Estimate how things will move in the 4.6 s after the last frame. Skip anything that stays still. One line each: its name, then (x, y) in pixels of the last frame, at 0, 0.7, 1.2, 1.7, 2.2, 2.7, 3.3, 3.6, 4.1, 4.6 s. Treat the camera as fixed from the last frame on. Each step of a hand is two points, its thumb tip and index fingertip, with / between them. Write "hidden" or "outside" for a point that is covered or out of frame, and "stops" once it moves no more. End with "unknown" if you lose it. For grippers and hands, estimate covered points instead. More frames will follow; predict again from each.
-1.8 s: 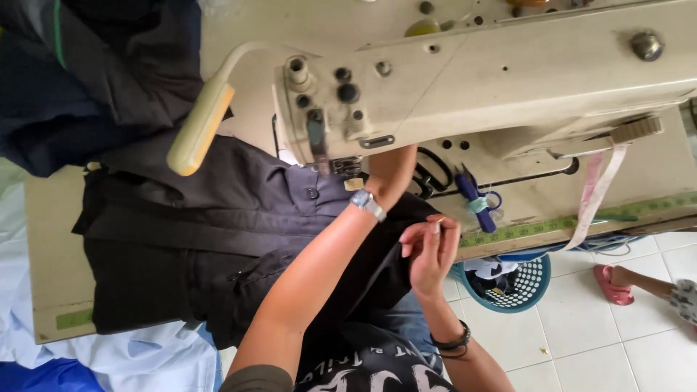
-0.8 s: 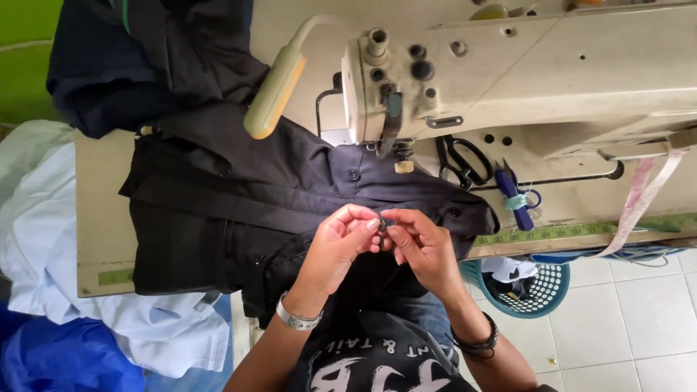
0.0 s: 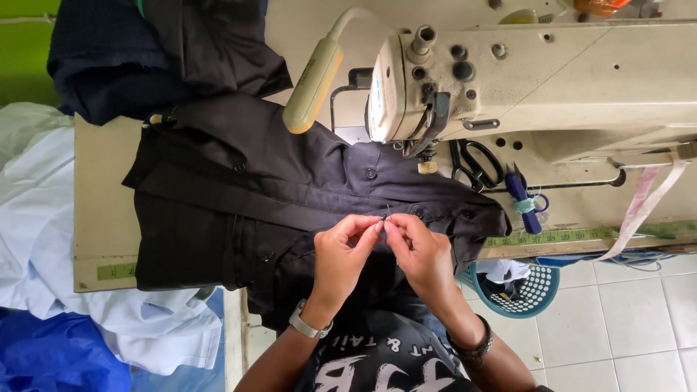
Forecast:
small black button: (384, 219) (381, 229) (388, 235) (364, 231) (364, 232) (368, 237) stops
sewing needle with black thread: (388, 211) hidden hidden hidden hidden hidden (376, 233) (382, 233) (381, 228) (378, 226)
left hand: (379, 226)/(382, 220) (373, 230)/(378, 226) (385, 238)/(385, 234) (359, 233)/(361, 239) (357, 228)/(351, 236) (362, 232)/(356, 235) (359, 243)/(366, 219) (358, 239)/(355, 236) stops
right hand: (390, 226)/(388, 221) (395, 235)/(385, 228) (399, 229)/(397, 238) (689, 276)/(634, 278) (654, 279)/(631, 303) (406, 266)/(407, 251) (379, 244)/(378, 243) (383, 243)/(379, 244) (376, 240)/(372, 241) (373, 238)/(371, 238)

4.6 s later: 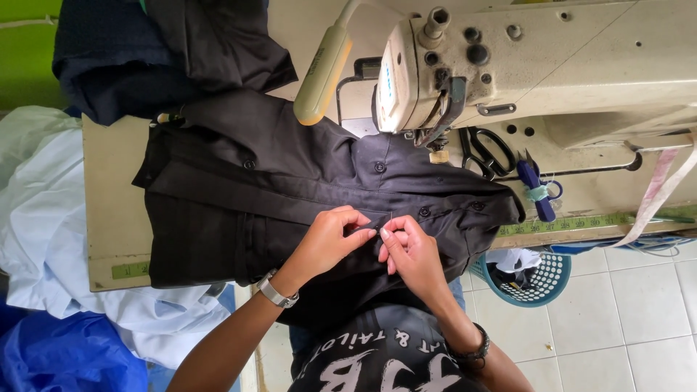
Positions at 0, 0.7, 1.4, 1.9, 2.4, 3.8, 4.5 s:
small black button: (378, 232) (378, 232) hidden hidden (389, 249) (411, 262) (403, 262)
sewing needle with black thread: (390, 219) (382, 239) (379, 229) (400, 262) hidden (420, 251) hidden
left hand: (370, 233)/(366, 232) (371, 233)/(368, 230) (373, 231)/(373, 237) (375, 243)/(385, 256) (383, 252)/(383, 253) (401, 264)/(405, 263) (394, 261)/(399, 259)
right hand: (385, 231)/(384, 231) (388, 250)/(379, 250) (385, 244)/(381, 247) (401, 237)/(403, 240) (680, 184)/(663, 189) (433, 246)/(426, 252) (424, 249)/(417, 254)

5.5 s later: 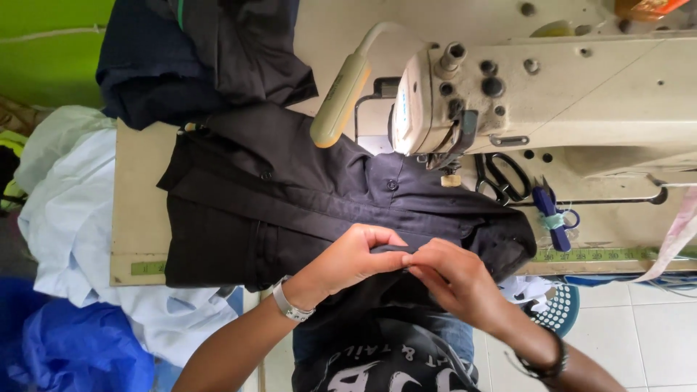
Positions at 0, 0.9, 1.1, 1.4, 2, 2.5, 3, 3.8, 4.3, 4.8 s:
small black button: hidden (403, 255) (400, 260) (399, 267) hidden hidden (403, 274) (410, 290) (415, 302) (424, 294)
sewing needle with black thread: hidden hidden (403, 266) (400, 266) hidden hidden hidden (425, 288) (425, 288) hidden
left hand: (412, 257)/(406, 263) (395, 255)/(394, 258) (392, 260)/(391, 264) (388, 265)/(386, 269) (389, 263)/(393, 267) (406, 279)/(402, 284) (396, 277)/(396, 276) (402, 301)/(407, 302) (405, 300)/(407, 294) (415, 291)/(419, 287)
right hand: (416, 268)/(409, 259) (477, 311)/(477, 310) (409, 281)/(404, 283) (406, 279)/(405, 287) (403, 276)/(406, 280) (472, 245)/(456, 254) (666, 202)/(654, 210) (460, 270)/(442, 273) (457, 268)/(431, 278) (434, 285)/(420, 291)

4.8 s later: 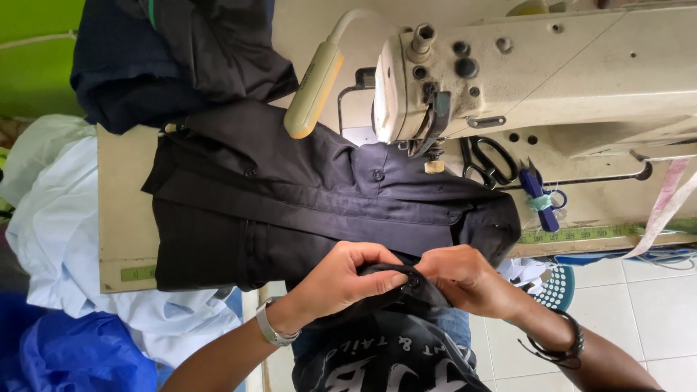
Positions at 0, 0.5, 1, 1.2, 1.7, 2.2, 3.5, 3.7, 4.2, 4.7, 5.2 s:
small black button: (412, 281) (402, 252) (393, 228) (393, 235) hidden hidden (393, 261) (391, 262) (392, 268) (392, 273) (393, 276)
left hand: (402, 279)/(407, 275) (401, 245)/(392, 251) (386, 228)/(382, 235) (380, 235)/(381, 233) (376, 245)/(374, 247) (371, 249)/(371, 261) (379, 265)/(385, 262) (378, 265)/(383, 261) (376, 271)/(384, 264) (376, 275)/(383, 271) (380, 278)/(384, 276)
right hand: (422, 272)/(408, 279) (416, 255)/(410, 253) (588, 265)/(582, 287) (408, 257)/(399, 259) (398, 260)/(390, 268) (392, 269)/(395, 260) (455, 211)/(445, 216) (410, 229)/(401, 239) (414, 245)/(406, 256) (415, 249)/(406, 258) (414, 250)/(404, 261)

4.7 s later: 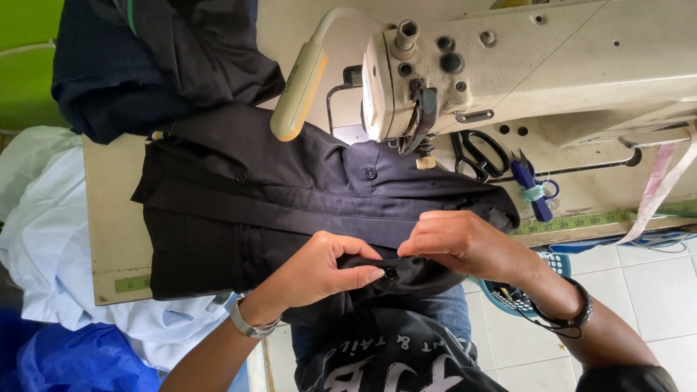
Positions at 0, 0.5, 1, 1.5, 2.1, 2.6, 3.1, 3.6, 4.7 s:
small black button: (390, 273) (391, 276) (394, 279) (397, 287) (392, 281) (387, 274) (385, 279) (391, 283) (406, 263)
left hand: (374, 277)/(380, 272) (378, 279)/(382, 277) (384, 281)/(388, 279) (385, 285)/(389, 281) (385, 286)/(388, 279) (387, 273)/(394, 270) (382, 278)/(388, 276) (393, 281)/(388, 291) (398, 264)/(400, 266)
right hand: (411, 248)/(403, 258) (411, 249)/(401, 261) (411, 260)/(400, 266) (410, 266)/(398, 271) (415, 265)/(406, 268) (416, 263)/(403, 265) (415, 268)/(402, 269) (418, 260)/(400, 278) (431, 256)/(405, 251)

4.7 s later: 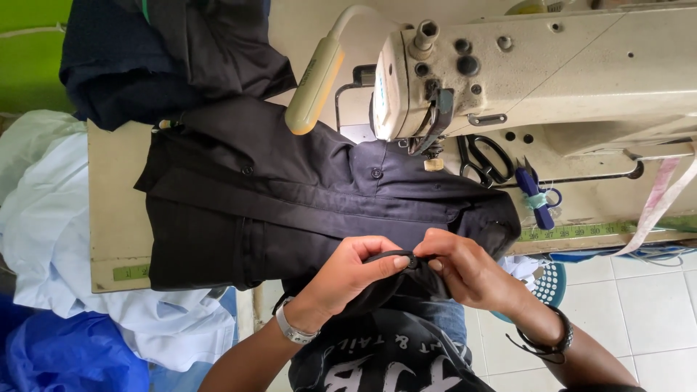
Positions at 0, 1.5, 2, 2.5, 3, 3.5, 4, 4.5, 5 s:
small black button: (412, 262) (395, 237) (391, 247) hidden hidden hidden hidden (374, 258) (384, 264)
sewing needle with black thread: hidden hidden (396, 252) (389, 251) (378, 254) (372, 240) (383, 279) (616, 167) (509, 231)
left hand: (403, 263)/(405, 264) (387, 235)/(386, 244) (377, 246)/(381, 245) (375, 251)/(378, 258) (368, 256)/(368, 260) (368, 267)/(372, 274) (374, 269)/(372, 275) (362, 248)/(364, 263) (379, 265)/(378, 260)
right hand: (437, 256)/(412, 250) (577, 276)/(564, 292) (412, 264)/(398, 260) (399, 261)/(394, 263) (387, 263)/(384, 269) (387, 271)/(398, 269) (383, 250)/(383, 254) (598, 172)/(582, 181) (544, 195)/(541, 198)

